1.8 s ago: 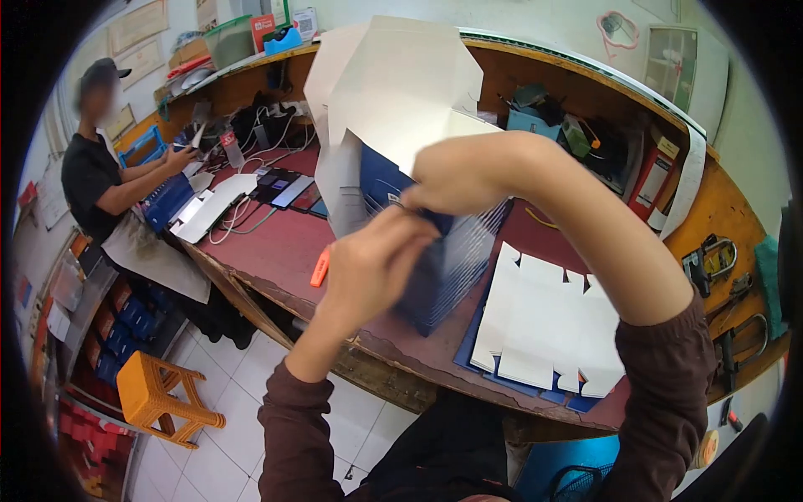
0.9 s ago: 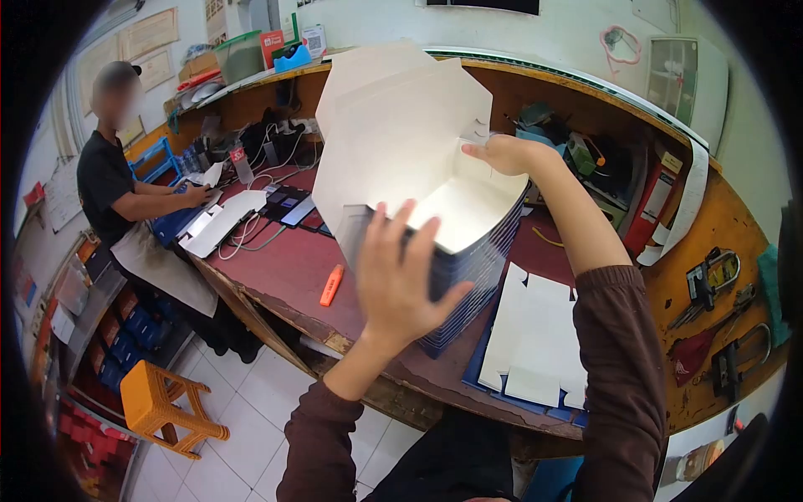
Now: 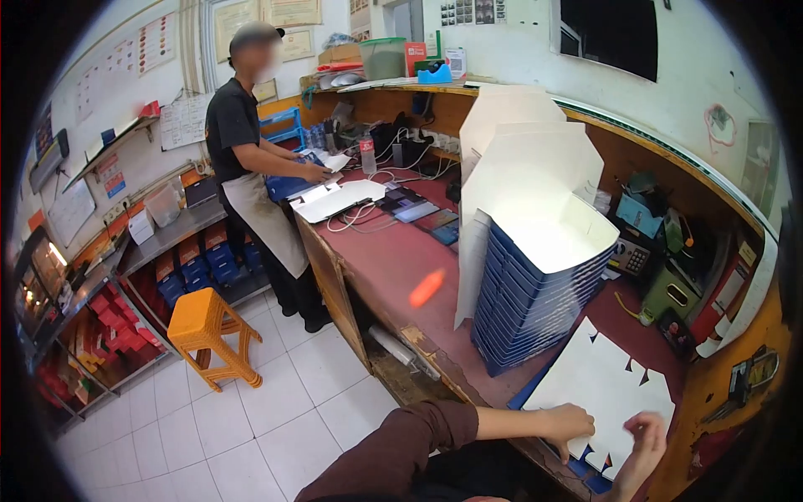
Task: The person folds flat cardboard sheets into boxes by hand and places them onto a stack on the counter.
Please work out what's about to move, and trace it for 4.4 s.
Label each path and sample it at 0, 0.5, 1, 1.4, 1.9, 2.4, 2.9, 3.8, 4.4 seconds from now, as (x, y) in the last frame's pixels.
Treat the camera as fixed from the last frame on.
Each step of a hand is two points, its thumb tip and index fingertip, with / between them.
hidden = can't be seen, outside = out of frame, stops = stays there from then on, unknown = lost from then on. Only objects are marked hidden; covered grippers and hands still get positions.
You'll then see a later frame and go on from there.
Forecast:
blue cardboard box with white interior: (602, 392) (612, 406) (662, 362) (679, 401) (671, 429) (663, 429) (630, 453) (662, 416) (664, 394)
left hand: (558, 460)/(587, 433) (588, 428)/(580, 426) (642, 400)/(652, 376) (627, 472)/(648, 424) (626, 375)/(672, 401) (628, 431)/(634, 420) (608, 390)/(614, 401) (632, 435)/(638, 420) (622, 427)/(624, 429)
right hand: (646, 426)/(637, 422) (585, 454)/(584, 444) (621, 449)/(619, 433) outside/(661, 500) (643, 481)/(666, 466) (633, 466)/(662, 458) (602, 461)/(611, 448) (665, 460)/(670, 446) (646, 441)/(656, 435)

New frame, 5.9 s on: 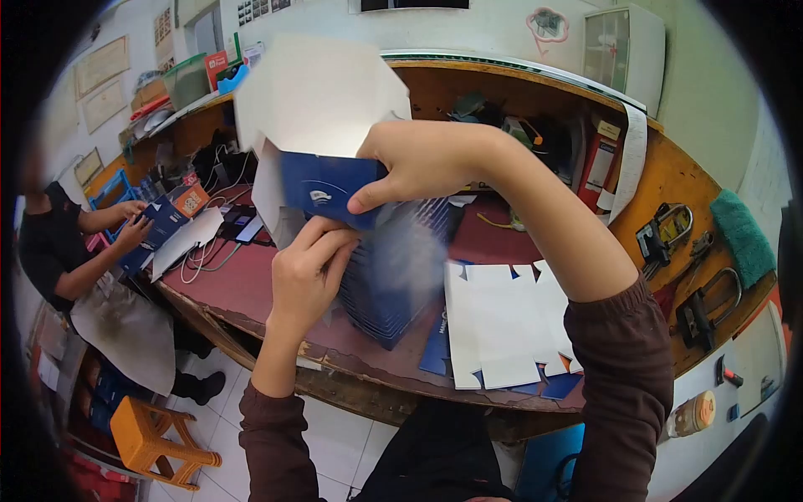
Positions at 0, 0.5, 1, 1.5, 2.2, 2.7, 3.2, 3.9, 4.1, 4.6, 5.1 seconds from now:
blue cardboard box with white interior: (333, 144) (344, 158) (359, 151) (366, 170) stops
blue cardboard box with white interior: (514, 326) (514, 326) (514, 326) (514, 326) (514, 326) (572, 294) (597, 298) (629, 326) (636, 334) (569, 348) (586, 335)
left hand: (347, 243)/(351, 232) (340, 243)/(348, 237) (314, 231)/(319, 213) (394, 241)/(347, 187) (521, 370)/(524, 335) (522, 290)/(522, 292) (554, 352)/(563, 324) (560, 349)/(560, 319) (539, 322)/(548, 326) (489, 319)/(510, 310) (520, 398)/(545, 355)
right hand: (356, 208)/(378, 186) (362, 219)/(378, 208) (323, 209)/(329, 204) (398, 137)/(419, 140) (580, 246)/(551, 231) (501, 382)/(502, 374) (618, 368)/(625, 358) (587, 377)/(612, 359) (535, 376)/(563, 357) (609, 373)/(602, 354) (605, 366)/(585, 345)

